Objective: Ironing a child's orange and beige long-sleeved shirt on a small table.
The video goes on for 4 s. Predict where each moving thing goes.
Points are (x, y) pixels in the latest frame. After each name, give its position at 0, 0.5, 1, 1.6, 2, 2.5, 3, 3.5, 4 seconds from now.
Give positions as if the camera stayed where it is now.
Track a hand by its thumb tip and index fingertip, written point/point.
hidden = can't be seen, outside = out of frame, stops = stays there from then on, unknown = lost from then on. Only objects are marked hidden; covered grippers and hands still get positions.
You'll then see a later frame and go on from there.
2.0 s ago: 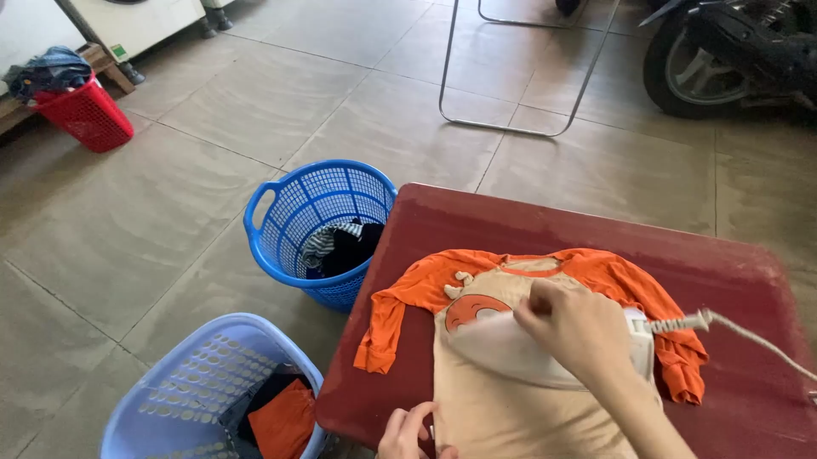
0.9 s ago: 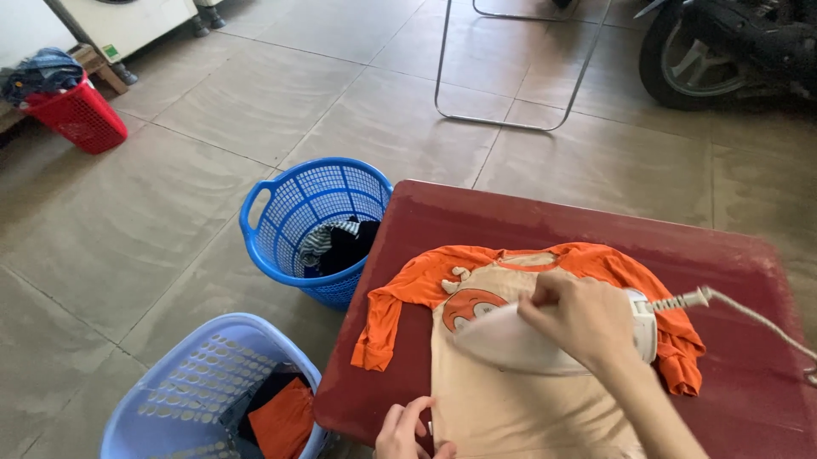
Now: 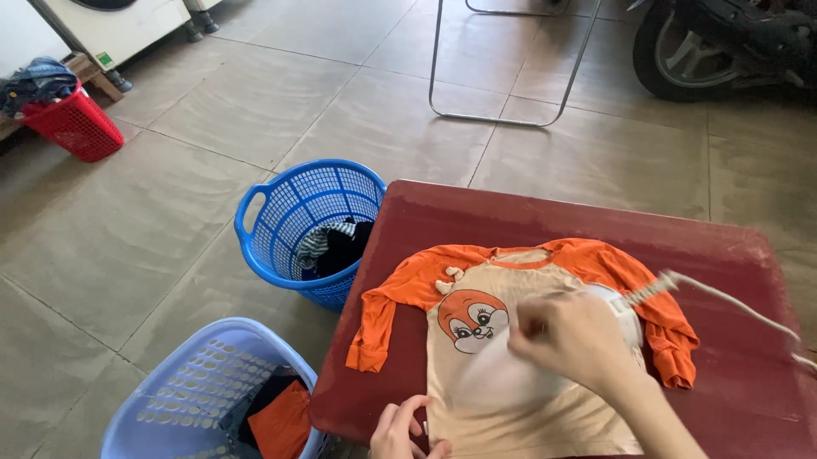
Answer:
white corded clothes iron: (544, 353) (550, 359) (551, 349) (551, 358) (550, 352) (556, 350) (551, 339) (553, 338) (560, 337)
right hand: (522, 331)/(533, 343) (537, 344)/(556, 358) (523, 318)/(537, 339) (531, 336)/(548, 347) (531, 327)/(551, 339) (537, 325)/(554, 339) (526, 293)/(544, 316) (529, 294)/(545, 315) (540, 302)/(556, 322)

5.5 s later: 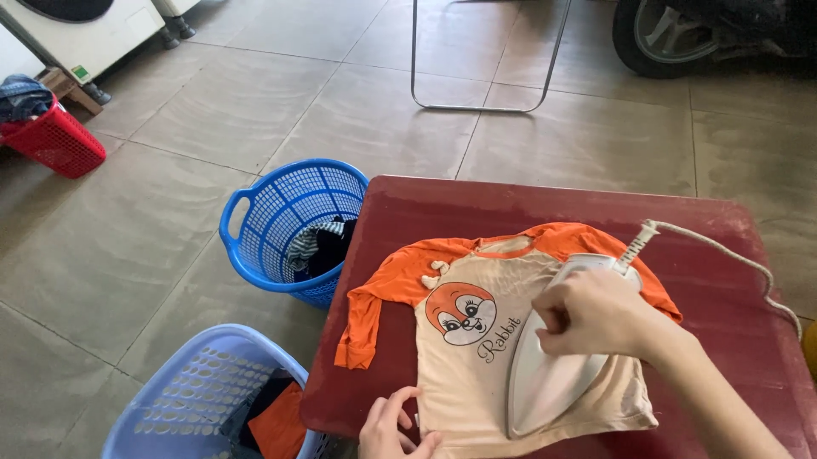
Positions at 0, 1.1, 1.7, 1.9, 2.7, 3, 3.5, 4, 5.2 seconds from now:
white corded clothes iron: (566, 346) (531, 357) (519, 335) (521, 337) (527, 344) (514, 310) (536, 323) (534, 322) (521, 300)
left hand: (440, 436)/(421, 396) (442, 438)/(407, 408) (443, 438)/(412, 391) (443, 438)/(412, 391) (443, 439)/(416, 391) stops
right hand: (556, 337)/(574, 332) (500, 340)/(515, 343) (481, 282)/(498, 307) (487, 305)/(500, 318) (498, 314)/(519, 330) (488, 260)/(498, 277) (507, 297)/(523, 308) (505, 298)/(523, 306) (496, 259)/(512, 276)

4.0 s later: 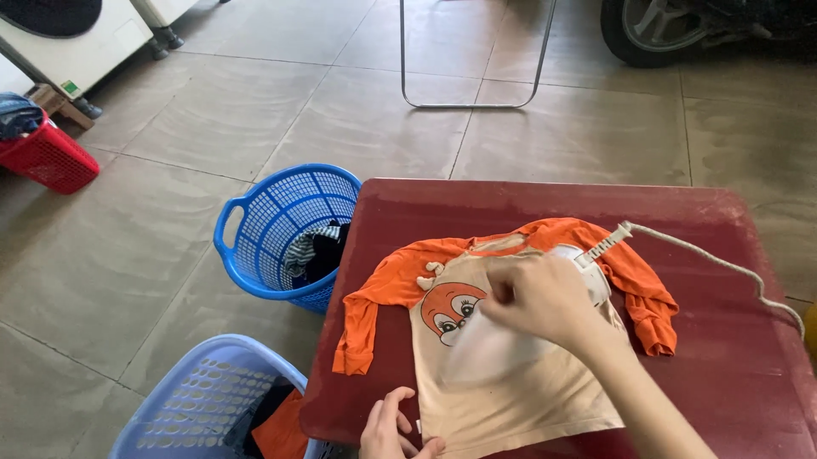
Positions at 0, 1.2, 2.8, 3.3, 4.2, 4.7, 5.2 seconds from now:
white corded clothes iron: (526, 323) (513, 302) (803, 222) (763, 193) (770, 193) stops
left hand: (445, 444)/(413, 393) (445, 444)/(416, 392) (430, 338)/(461, 339) unknown
right hand: (497, 299)/(515, 307) (487, 260)/(503, 276) outside outside/(802, 213) (748, 309)/(742, 289) (812, 338)/(804, 327) outside

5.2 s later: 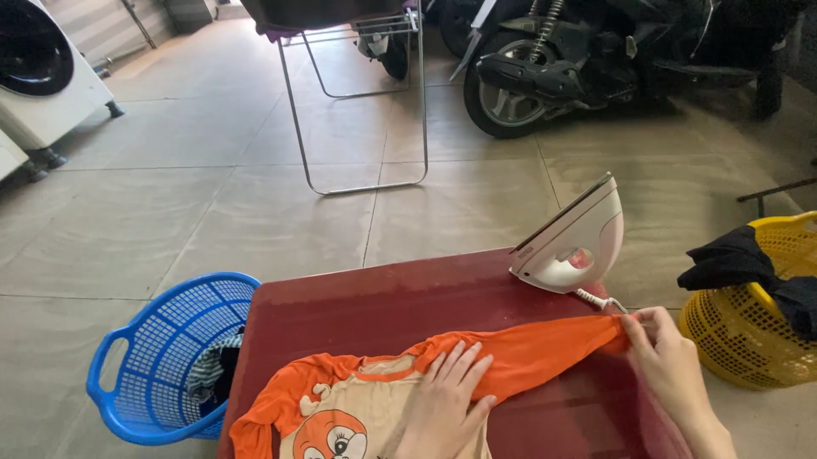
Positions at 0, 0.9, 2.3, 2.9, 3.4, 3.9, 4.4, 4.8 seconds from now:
left hand: (493, 394)/(490, 357) (483, 395)/(484, 353) (487, 408)/(484, 354) (488, 407)/(480, 350) (492, 410)/(471, 343) (498, 408)/(471, 343) (490, 407)/(472, 349) (494, 416)/(454, 341)
right hand: (623, 318)/(625, 328) (639, 323)/(644, 337) (643, 321)/(636, 315) (622, 314)/(618, 310) (543, 352)/(537, 321) (525, 378)/(554, 321) (508, 364)/(494, 346) (501, 387)/(498, 329)

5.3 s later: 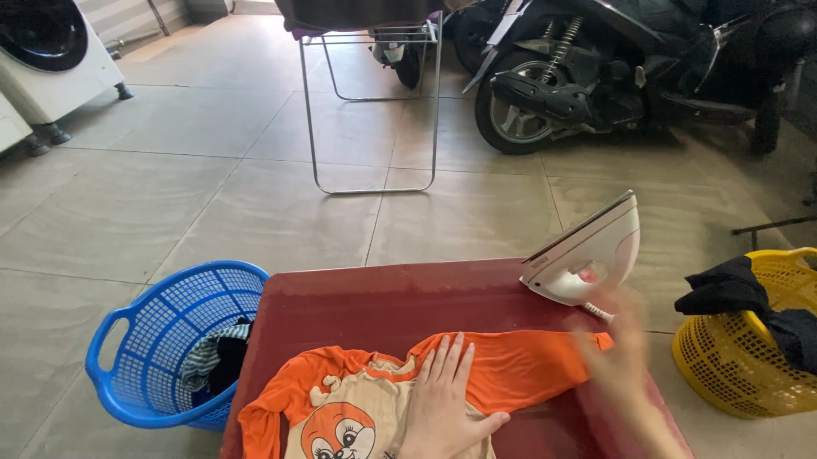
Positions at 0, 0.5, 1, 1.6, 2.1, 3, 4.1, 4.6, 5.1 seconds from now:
white corded clothes iron: (587, 256) (588, 244) (520, 358) (530, 345) (531, 341) (530, 345) (520, 338) (524, 343) (526, 342)
left hand: (506, 409)/(470, 343) (447, 373)/(448, 352) (418, 365)/(418, 348) (410, 371)/(400, 341) (409, 374)/(406, 360) (410, 375)/(408, 345) (406, 373)/(401, 342) (404, 372)/(394, 339) (396, 389)/(417, 344)
right hand: (573, 324)/(588, 294) (598, 256)/(603, 247) (473, 334)/(501, 331) (478, 344)/(502, 330) (480, 343)/(504, 326) (478, 351)/(499, 329) (468, 344)/(493, 327) (475, 357)/(495, 337) (480, 357)/(497, 334)

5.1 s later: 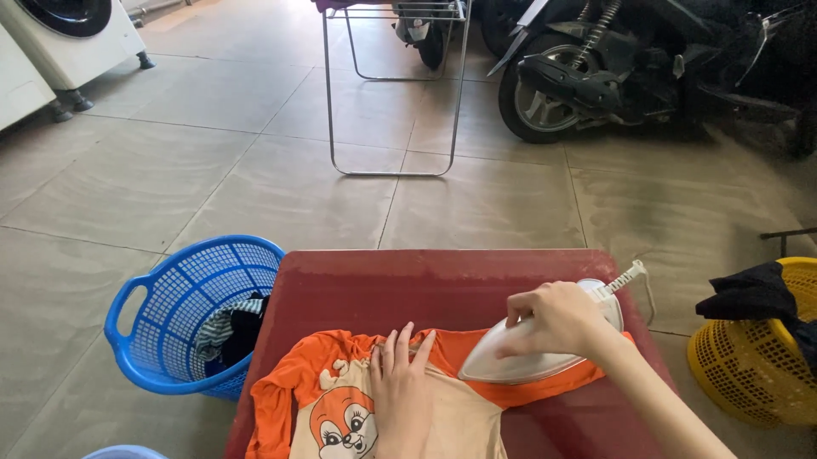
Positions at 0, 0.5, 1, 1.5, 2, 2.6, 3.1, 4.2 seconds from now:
white corded clothes iron: (544, 338) (542, 339) (548, 342) (581, 340) (577, 331) (574, 338) (568, 340) (544, 340)
right hand: (497, 350)/(515, 328) (503, 310)/(520, 326) (513, 320)/(532, 333) (557, 333)/(574, 333) (548, 309)/(561, 318) (546, 322)/(559, 325) (537, 320)/(551, 330) (512, 304)/(522, 317)

